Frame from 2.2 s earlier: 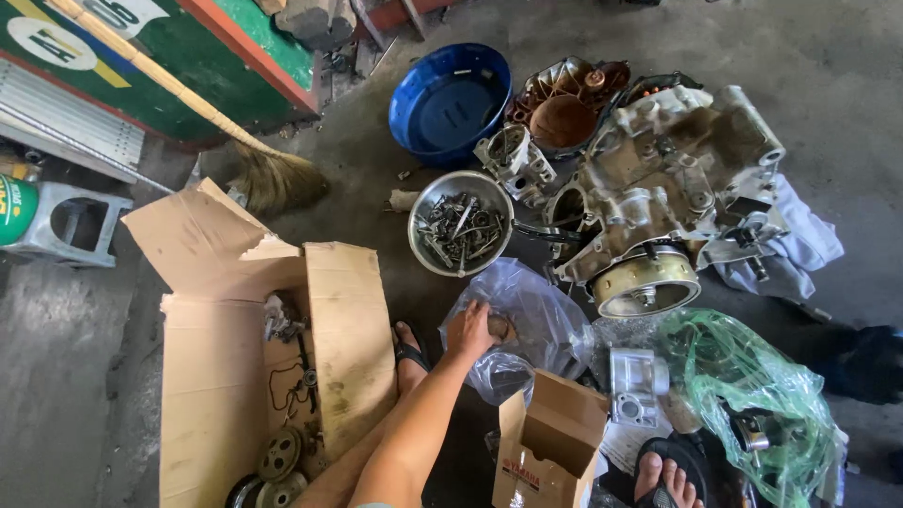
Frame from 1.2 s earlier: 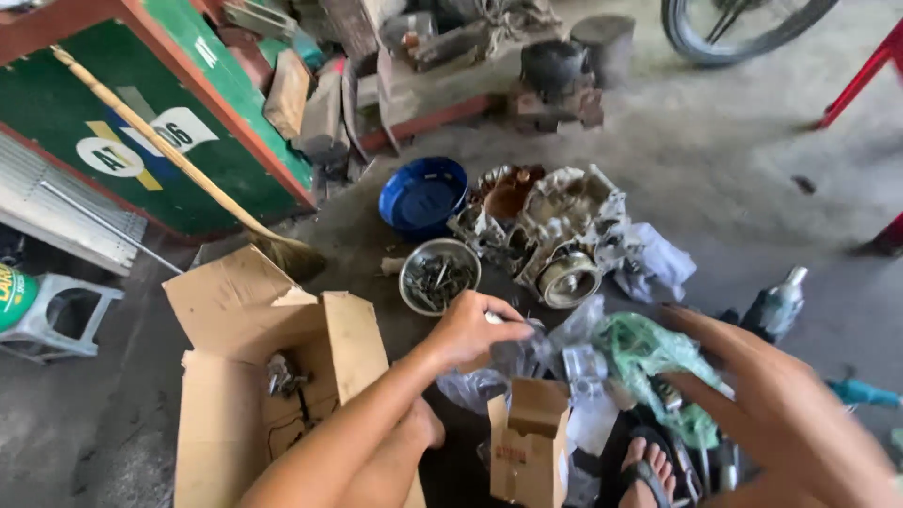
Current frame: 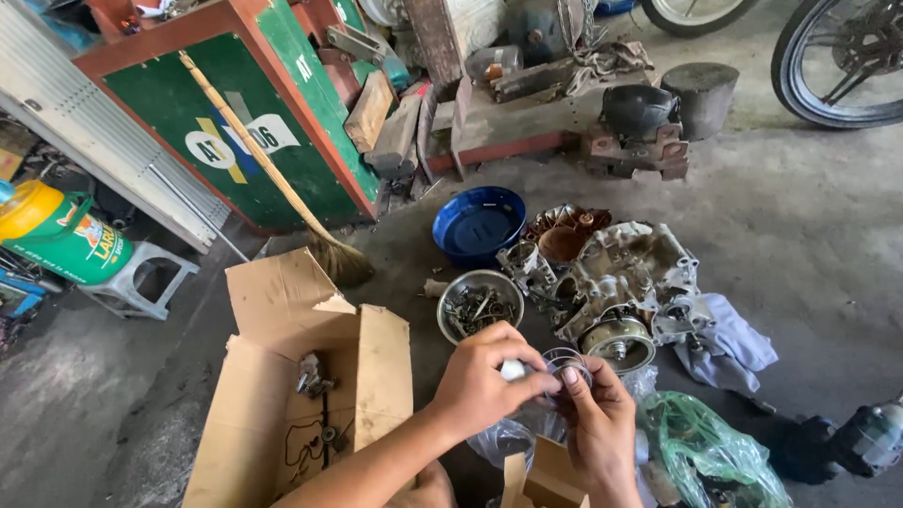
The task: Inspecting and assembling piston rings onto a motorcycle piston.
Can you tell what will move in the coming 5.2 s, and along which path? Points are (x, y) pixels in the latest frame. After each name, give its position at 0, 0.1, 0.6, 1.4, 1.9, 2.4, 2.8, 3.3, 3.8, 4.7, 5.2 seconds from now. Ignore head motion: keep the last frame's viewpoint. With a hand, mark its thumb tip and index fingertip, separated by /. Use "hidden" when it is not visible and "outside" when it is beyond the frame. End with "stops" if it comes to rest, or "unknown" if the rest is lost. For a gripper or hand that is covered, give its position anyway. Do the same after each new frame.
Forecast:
silver piston: (514, 371) (521, 374) (506, 358) (490, 348) (488, 361) (504, 377) (507, 372) (534, 399) (520, 374) (510, 366) (496, 366)
bunch of thin piston rings: (564, 368) (565, 367) (558, 365) (560, 357) (541, 337) (600, 429) (612, 419) (590, 397) (560, 380) (563, 375) (540, 370)
left hand: (551, 384)/(538, 371) (553, 389)/(542, 373) (540, 371)/(537, 368) (530, 352)/(526, 354) (512, 336)/(513, 339) (523, 344)/(536, 344) (512, 362)/(528, 356) (562, 418)/(561, 409) (535, 379)/(528, 373) (540, 382)/(531, 372) (527, 386)/(517, 375)
right hand: (573, 374)/(566, 369) (572, 372)/(567, 367) (569, 369)/(562, 371) (589, 368)/(580, 369) (613, 403)/(620, 395) (583, 373)/(573, 369) (597, 365)/(596, 363) (590, 370)/(586, 370) (562, 377)/(559, 377) (570, 369)/(564, 363) (555, 364)/(543, 366)

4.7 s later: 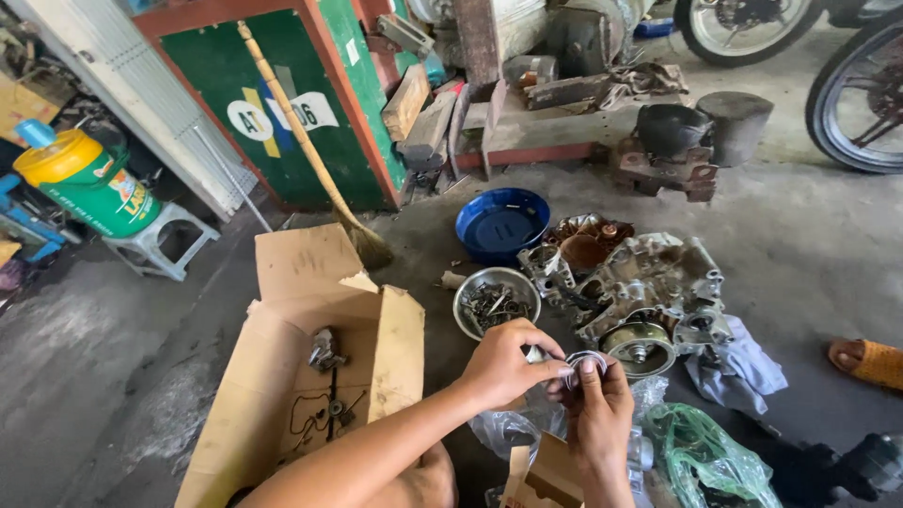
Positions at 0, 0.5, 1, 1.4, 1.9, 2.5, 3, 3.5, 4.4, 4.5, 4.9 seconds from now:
silver piston: (535, 354) (522, 353) (510, 350) (506, 362) (515, 351) (505, 394) (501, 354) (514, 368) (538, 341) stops
bunch of thin piston rings: (584, 368) (562, 361) (554, 361) (560, 360) (569, 362) (588, 362) (591, 382) (595, 405) (599, 410) (591, 413) (573, 427)
thin piston ring: hidden hidden hidden hidden hidden (555, 402) (536, 332) (558, 348) (582, 346) (578, 351) (562, 348)
left hand: (564, 372)/(554, 362) (551, 373)/(542, 362) (536, 363)/(538, 364) (532, 343)/(534, 351) (546, 365)/(547, 361) (546, 385)/(539, 397) (521, 329)/(522, 332) (542, 347)/(544, 354) (548, 374)/(546, 326) (552, 374)/(549, 332) (559, 372)/(551, 317)
right hand: (590, 364)/(583, 358) (576, 358)/(564, 359) (570, 358)/(555, 355) (576, 360)/(564, 361) (587, 361)/(570, 359) (602, 354)/(579, 359) (649, 417)/(639, 426) (578, 356)/(564, 350) (594, 358)/(601, 352) (586, 360)/(592, 352) (574, 372)/(584, 362)

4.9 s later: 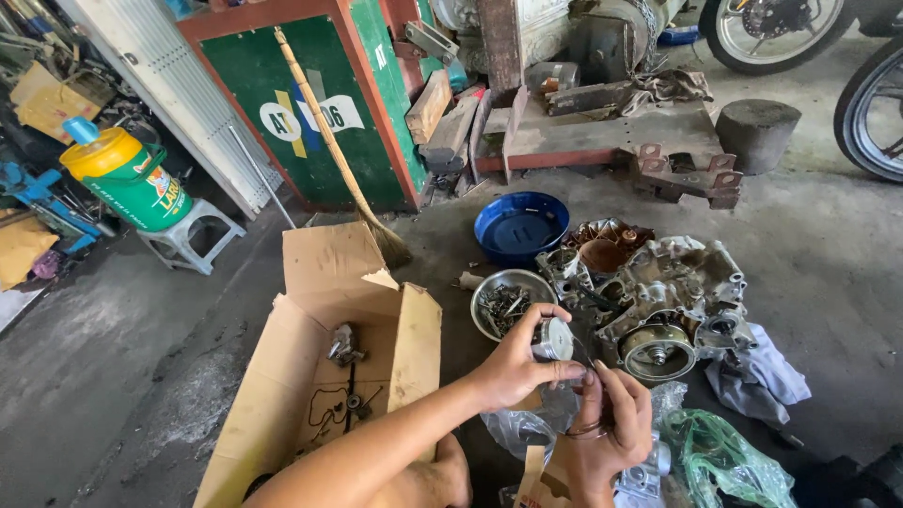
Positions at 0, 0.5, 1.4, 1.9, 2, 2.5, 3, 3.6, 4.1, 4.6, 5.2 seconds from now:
silver piston: (553, 340) (566, 336) (578, 349) (583, 351) (583, 354) (588, 361) (591, 364) (597, 373) (614, 370) (619, 381) (621, 380)
bunch of thin piston rings: (588, 430) (592, 431) (596, 436) (600, 437) (601, 437) (600, 432) (606, 442) (612, 449) (615, 441) (620, 451) (621, 452)
thin piston ring: (580, 351) (583, 362) (590, 354) (590, 354) (591, 354) (594, 350) (595, 356) (601, 364) hidden hidden hidden
left hand: (576, 374)/(570, 320) (569, 363)/(578, 307) (567, 387)/(584, 322) (569, 371)/(593, 332) (570, 368)/(596, 338) (572, 354)/(603, 359) (584, 374)/(603, 353) (582, 394)/(605, 330) (593, 392)/(588, 356) (599, 392)/(599, 359) (597, 388)/(610, 355)
right hand: (592, 376)/(602, 366) (594, 377)/(600, 371) (588, 386)/(595, 380) (596, 384)/(606, 379) (594, 385)/(604, 379) (587, 384)/(603, 378) (596, 391)/(611, 385) (611, 395)/(632, 384) (625, 396)/(639, 378) (627, 404)/(653, 395) (629, 401)/(653, 397)

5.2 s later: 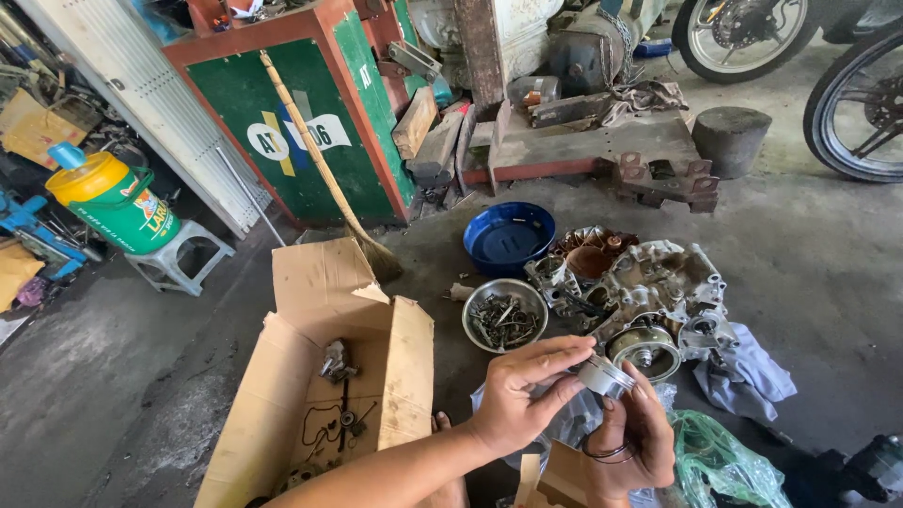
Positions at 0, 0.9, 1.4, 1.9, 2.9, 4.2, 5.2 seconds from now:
silver piston: (604, 377) (592, 365) (589, 366) (566, 366) (568, 379) (571, 390) (572, 404)
left hand: (580, 386)/(590, 352) (572, 368)/(579, 333) (571, 376)/(583, 326) (552, 398)/(571, 343) (555, 401)/(565, 353) (557, 426)/(572, 335) (552, 413)/(582, 395)
right hand: (613, 397)/(636, 392) (601, 392)/(616, 387) (599, 389)/(613, 358) (587, 392)/(587, 349) (563, 408)/(577, 366) (569, 418)/(582, 380) (567, 422)/(583, 375)

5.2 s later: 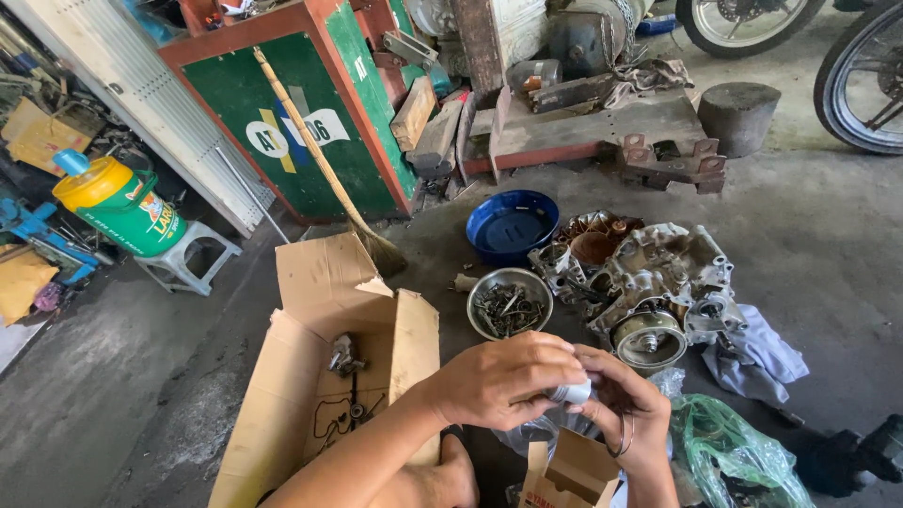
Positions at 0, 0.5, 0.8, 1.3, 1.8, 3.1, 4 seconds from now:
silver piston: (571, 389) (572, 386) (569, 387) (572, 389) (566, 386) (571, 361) (528, 353)
bunch of thin piston rings: (622, 435) (625, 437) (624, 439) (627, 439) (621, 438) (609, 429) (580, 395)
left hand: (551, 398)/(579, 379) (561, 416)/(579, 357) (560, 411)/(574, 367) (553, 411)/(576, 386) (558, 412)/(573, 366) (565, 377)/(568, 324) (560, 362)/(548, 365)
right hand: (569, 407)/(583, 361) (572, 408)/(584, 367) (573, 408)/(581, 371) (569, 415)/(580, 372) (574, 410)/(580, 372) (564, 387)/(583, 348) (576, 362)/(582, 359)

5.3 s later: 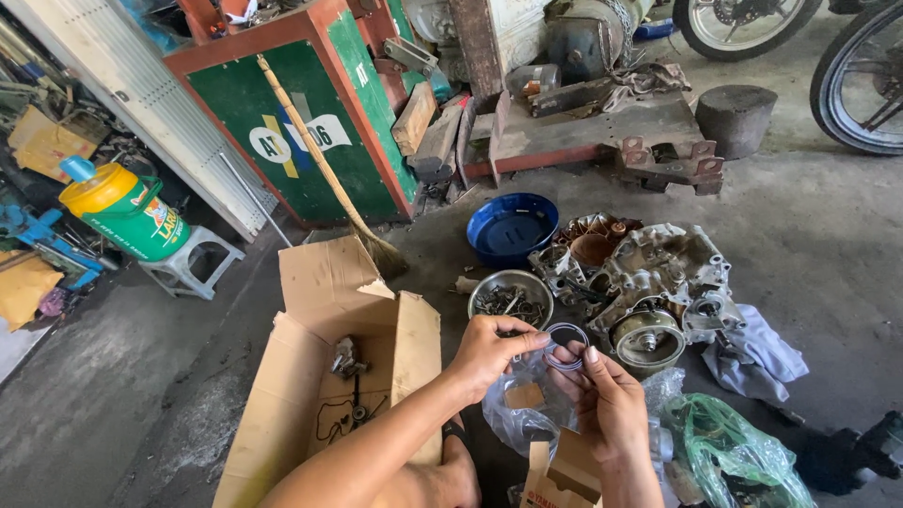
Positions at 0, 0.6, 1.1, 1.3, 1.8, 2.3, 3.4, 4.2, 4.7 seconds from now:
silver piston: hidden hidden (523, 356) (522, 356) (530, 351) (537, 342) (545, 339) stops
bunch of thin piston rings: (566, 346) (574, 345) (639, 416) (615, 425) (609, 411) (596, 413) (578, 415) stops
thin piston ring: hidden hidden (575, 349) (570, 343) (588, 351) (575, 344) (559, 347) stops
left hand: (546, 339)/(540, 341) (548, 338)/(546, 341) (549, 344)/(549, 347) (549, 341)/(547, 342) (523, 336)/(550, 325) (547, 362)/(548, 323) (553, 358)/(550, 311) (558, 375)/(560, 318) (558, 375)/(561, 318)
right hand: (597, 353)/(575, 348) (604, 351)/(589, 345) (613, 375)/(616, 363) (584, 376)/(592, 356) (595, 354)/(596, 351) (588, 360)/(589, 354) (572, 363)/(572, 351) (575, 375)/(578, 369) (574, 374)/(578, 370)

